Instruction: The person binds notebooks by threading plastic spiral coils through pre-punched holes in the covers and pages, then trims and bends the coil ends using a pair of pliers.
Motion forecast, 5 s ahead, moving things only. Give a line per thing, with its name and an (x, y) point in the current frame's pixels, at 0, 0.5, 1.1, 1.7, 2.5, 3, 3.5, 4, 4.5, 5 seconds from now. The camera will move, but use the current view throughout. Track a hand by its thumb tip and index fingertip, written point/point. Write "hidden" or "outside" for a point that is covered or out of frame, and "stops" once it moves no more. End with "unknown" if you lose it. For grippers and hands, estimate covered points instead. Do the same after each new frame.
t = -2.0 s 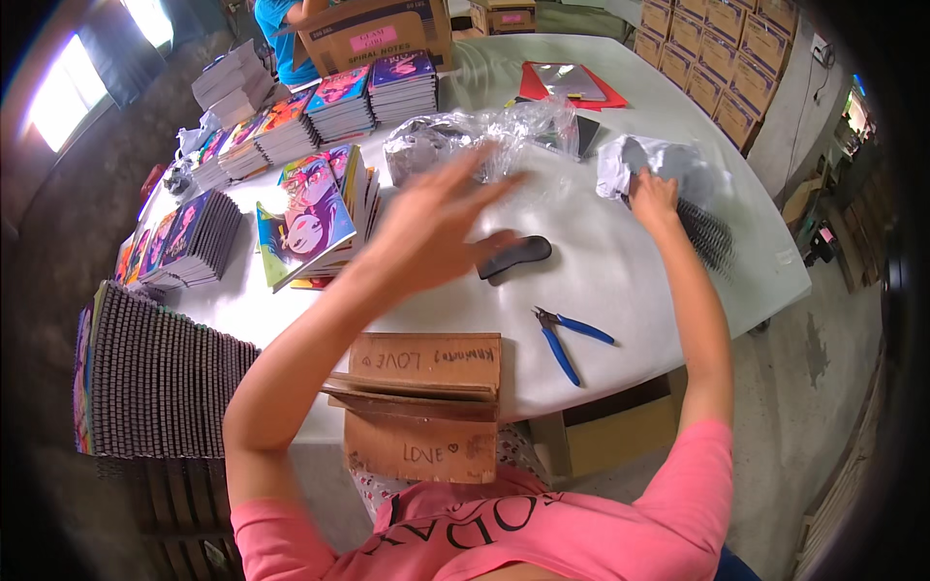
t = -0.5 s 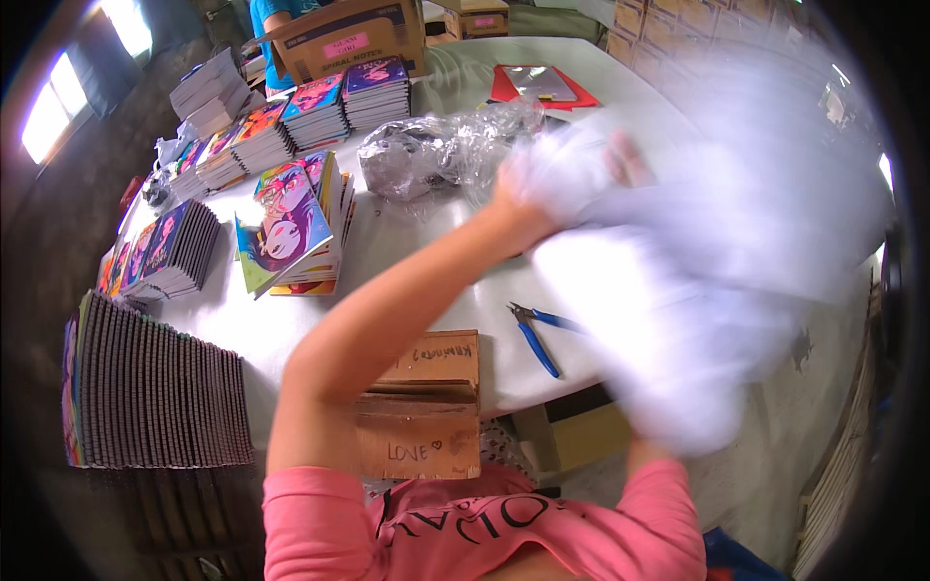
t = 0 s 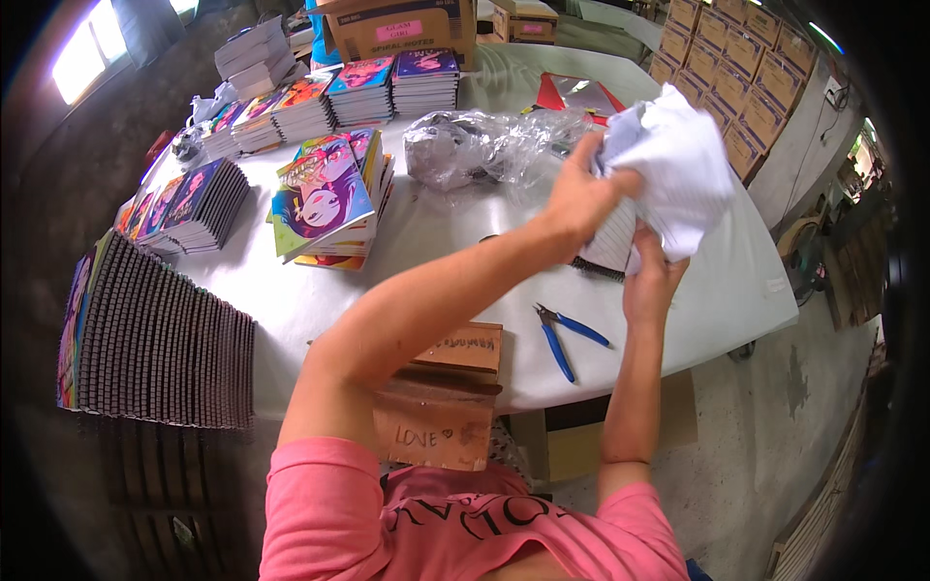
crumpled white paper: (668, 171) (658, 245) (578, 177) (485, 142) (489, 150) (464, 131) stops
clear plastic bag: (487, 150) (487, 150) (475, 131) (492, 133) (511, 127) (466, 122) stops
wooden binding stand: (439, 395) (439, 395) (439, 395) (439, 395) (439, 395) (439, 395) (439, 395) (417, 357) (395, 367) (395, 367)
bunch of black spiral coils: (621, 254) (621, 254) (621, 254) (621, 254) (621, 254) (621, 254) (632, 227) (626, 238) (574, 258) (574, 258)
left hand: (632, 187)/(613, 138) (643, 233)/(634, 189) (525, 157)/(545, 103) (441, 131)/(480, 119) (456, 107)/(502, 62) (367, 408)/(415, 317) (410, 456)/(389, 403) (448, 432)/(446, 408) (246, 317)/(230, 297) (306, 241)/(314, 245)
right hand: (637, 226)/(659, 199) (592, 307)/(631, 216) (573, 155)/(557, 145) (479, 154)/(504, 112) (465, 126)/(453, 112) (629, 290)/(604, 227) (598, 211)/(597, 204) (595, 232)/(591, 223) (640, 183)/(621, 158) (375, 189)/(396, 198)

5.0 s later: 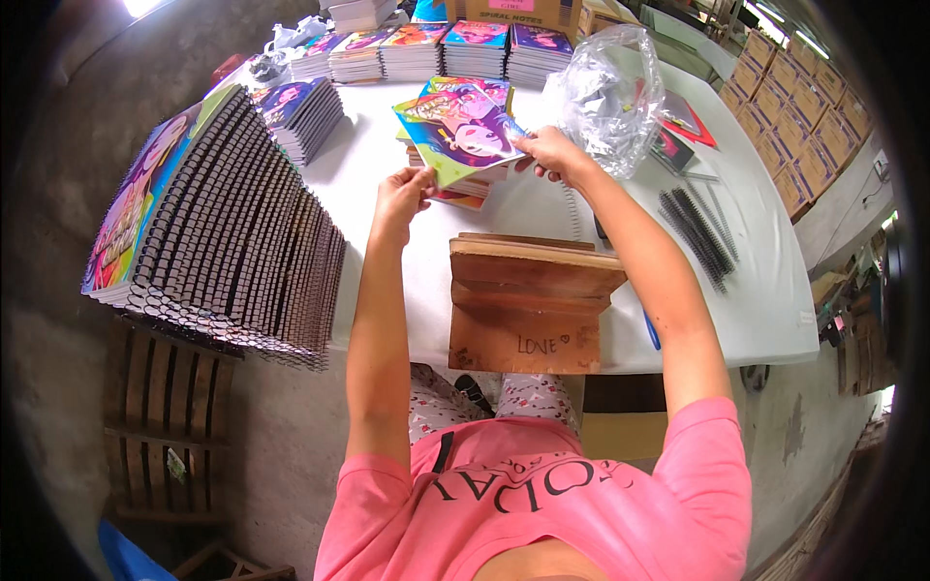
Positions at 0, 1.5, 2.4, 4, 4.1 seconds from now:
colorful Glam Girl notebook: (462, 134) (502, 317) (503, 248) (491, 252) (491, 250)
black spiral coil: (571, 206) hidden hidden (611, 275) (609, 273)
left hand: (430, 169)/(432, 177) (447, 340)/(434, 316) (432, 298)/(425, 281) (582, 277)/(559, 254) (584, 277)/(559, 254)
right hand: (507, 138)/(518, 153) (597, 334)/(585, 294) (599, 249)/(584, 204) (599, 283)/(594, 261) (601, 285)/(595, 262)

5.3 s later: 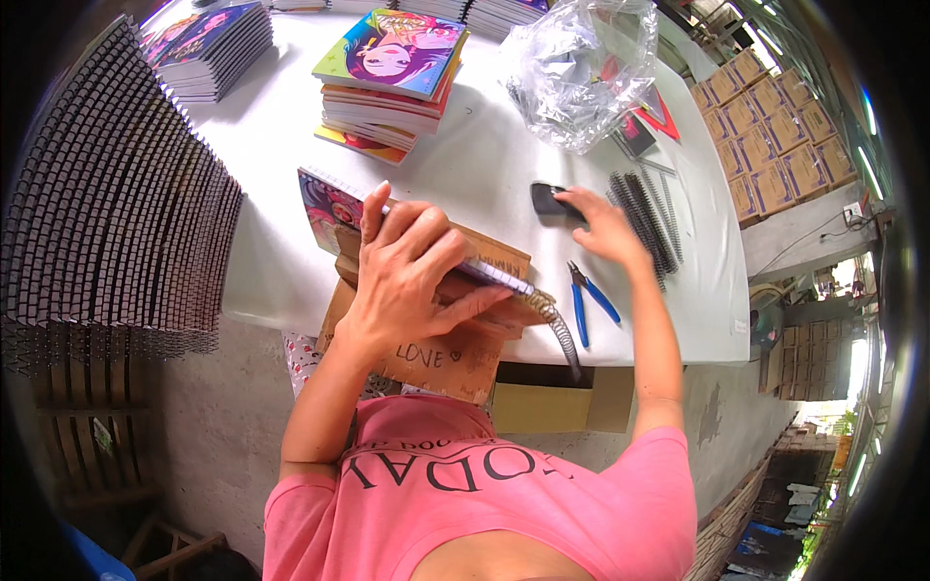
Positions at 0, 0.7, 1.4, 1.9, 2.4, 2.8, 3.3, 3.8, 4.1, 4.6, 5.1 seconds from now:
black rubber pad: (557, 202) (534, 274) (513, 268) (462, 226) (466, 174) (377, 207) (374, 185) (563, 198) stops
blue-handled pliers: (587, 296) (587, 296) (587, 296) (587, 296) (587, 296) (587, 296) (587, 296) (587, 296) (577, 299) (607, 369) (535, 399)
colorful Glam Girl notebook: (410, 240) (415, 241) (418, 234) (445, 242) (445, 242) (447, 244) (439, 238) (220, 62) (394, 228) (406, 207) (417, 213)
black spiral coil: (557, 327) (571, 323) (594, 321) (548, 266) (509, 252) (502, 252) (452, 229) (125, 8) (472, 243) (484, 222) (495, 237)
left hand: (495, 287)/(457, 255) (505, 298)/(471, 232) (492, 283)/(453, 180) (457, 269)/(396, 218) (429, 247)/(360, 193) (413, 233)/(327, 184) (398, 222)/(326, 185) (95, 140)/(97, 122) (429, 313)/(444, 291) (455, 304)/(465, 286) (414, 328)/(450, 314)
right hand: (580, 220)/(562, 194) (530, 269)/(516, 261) (515, 238)/(493, 228) (482, 222)/(465, 206) (472, 187)/(442, 162) (438, 191)/(391, 178) (426, 185)/(391, 176) (565, 302)/(605, 267) (582, 308)/(595, 284) (588, 363)/(608, 340) (506, 415)/(531, 343)

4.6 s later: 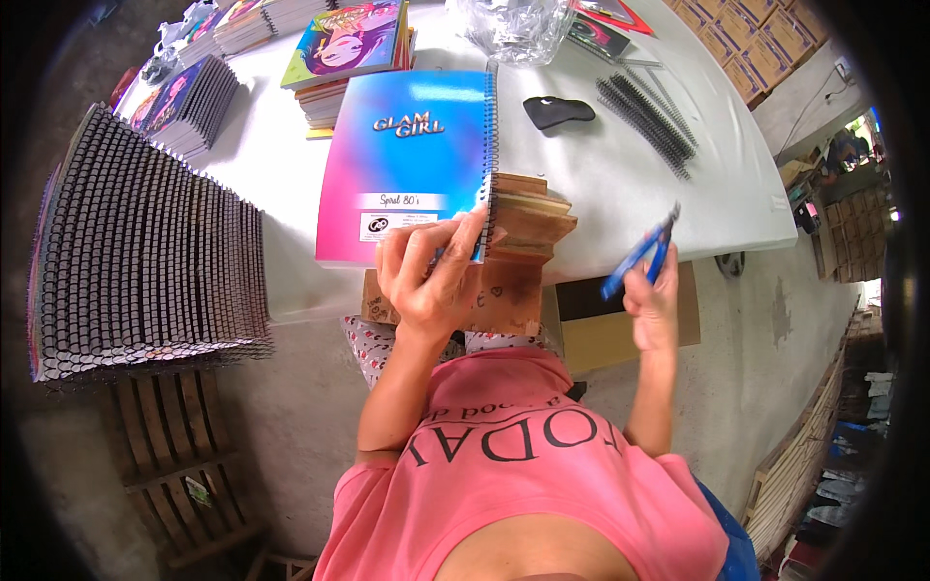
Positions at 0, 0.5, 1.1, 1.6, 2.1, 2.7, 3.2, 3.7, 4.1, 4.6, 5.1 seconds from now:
blue-handled pliers: (645, 254) (569, 289) (523, 314) (629, 228) (608, 203) stops
colorful Glam Girl notebook: (410, 167) (421, 168) (421, 168) (396, 156) (397, 20) hidden hidden (37, 288) (57, 236) (60, 232) (43, 258)
black spiral coil: (490, 160) (504, 169) (504, 166) (454, 153) outside hidden (61, 136) (68, 250) (77, 213) (93, 195) (57, 240)
left hand: (478, 233)/(476, 208) (444, 266)/(470, 238) (450, 267)/(473, 235) (387, 207)/(337, 199) (111, 177)/(86, 191) unknown
right hand: (631, 262)/(646, 237) (560, 330)/(561, 248) (509, 318)/(511, 272) (608, 243)/(614, 200) (583, 63)/(580, 9) unknown

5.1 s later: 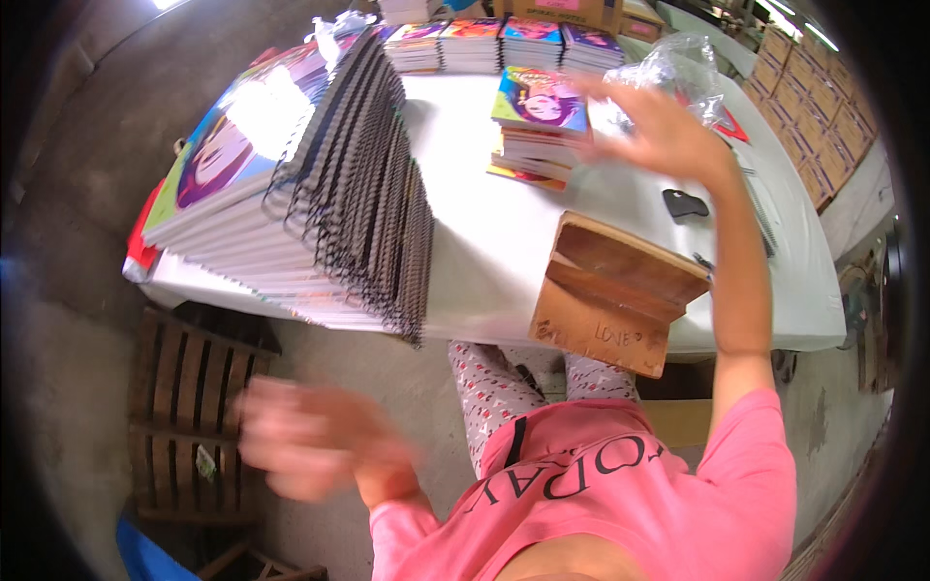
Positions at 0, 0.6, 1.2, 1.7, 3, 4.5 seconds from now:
wooden binding stand: (615, 293) (621, 257) (646, 254) stops
colorful Glam Girl notebook: (541, 100) (541, 100) (584, 65) (628, 284) (595, 220) (606, 217)
left hand: (394, 420)/(332, 417) (630, 335)/(646, 318) (628, 323)/(633, 290) (561, 298)/(554, 284) (515, 264)/(515, 240) (675, 240)/(662, 224)
right hand: (584, 155)/(563, 80) (600, 109)/(606, 110) (625, 79)/(628, 62) (683, 284)/(687, 259) (654, 256)/(661, 240) (699, 233)/(692, 217)

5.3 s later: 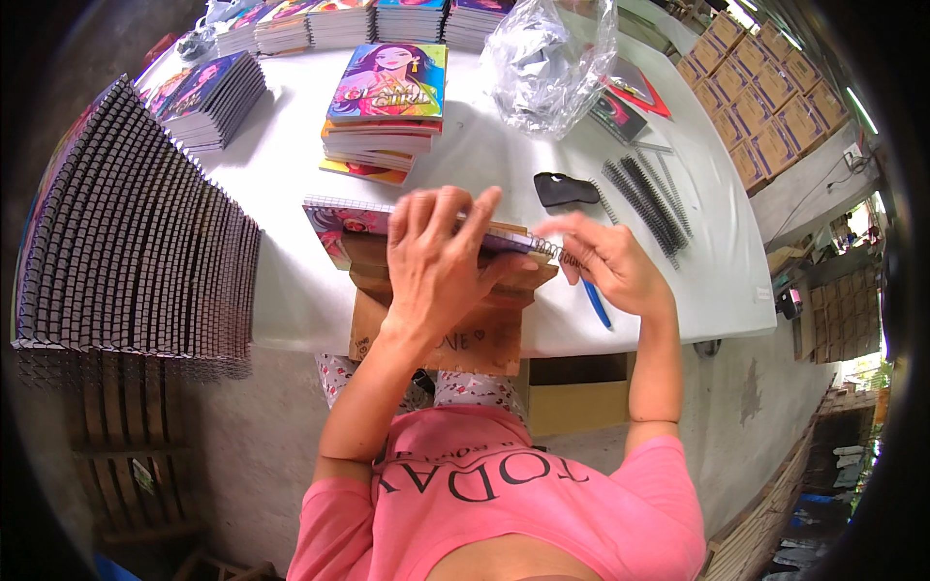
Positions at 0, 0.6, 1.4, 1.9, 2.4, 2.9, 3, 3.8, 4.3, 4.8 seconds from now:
black rubber pad: (564, 190) (562, 190) (555, 254) (624, 226) (562, 243) (502, 244) (452, 211) (463, 166) (428, 206) (447, 142)
colorful Glam Girl notebook: (418, 229) (413, 255) (414, 256) (417, 248) (412, 252) (427, 245) (437, 251) (428, 246) (437, 249) (439, 242)
black spiral coil: (559, 254) (567, 311) (571, 308) (557, 260) (570, 277) (577, 280) (524, 260) (482, 244) (485, 250) (453, 231)
left hand: (536, 246)/(497, 205) (512, 284)/(463, 249) (485, 283)/(456, 235) (503, 277)/(455, 189) (491, 283)/(445, 191) (453, 259)/(388, 226) (451, 261)/(388, 228) (433, 244)/(365, 214) (418, 247)/(331, 202) (343, 205)/(344, 215)
right hand: (557, 255)/(542, 241) (591, 206)/(571, 183) (560, 269)/(551, 251) (588, 233)/(575, 215) (521, 251)/(517, 248) (491, 217)/(471, 207) (486, 209)/(457, 196) (449, 189)/(424, 181) (400, 181)/(377, 171) (485, 151)/(463, 127)

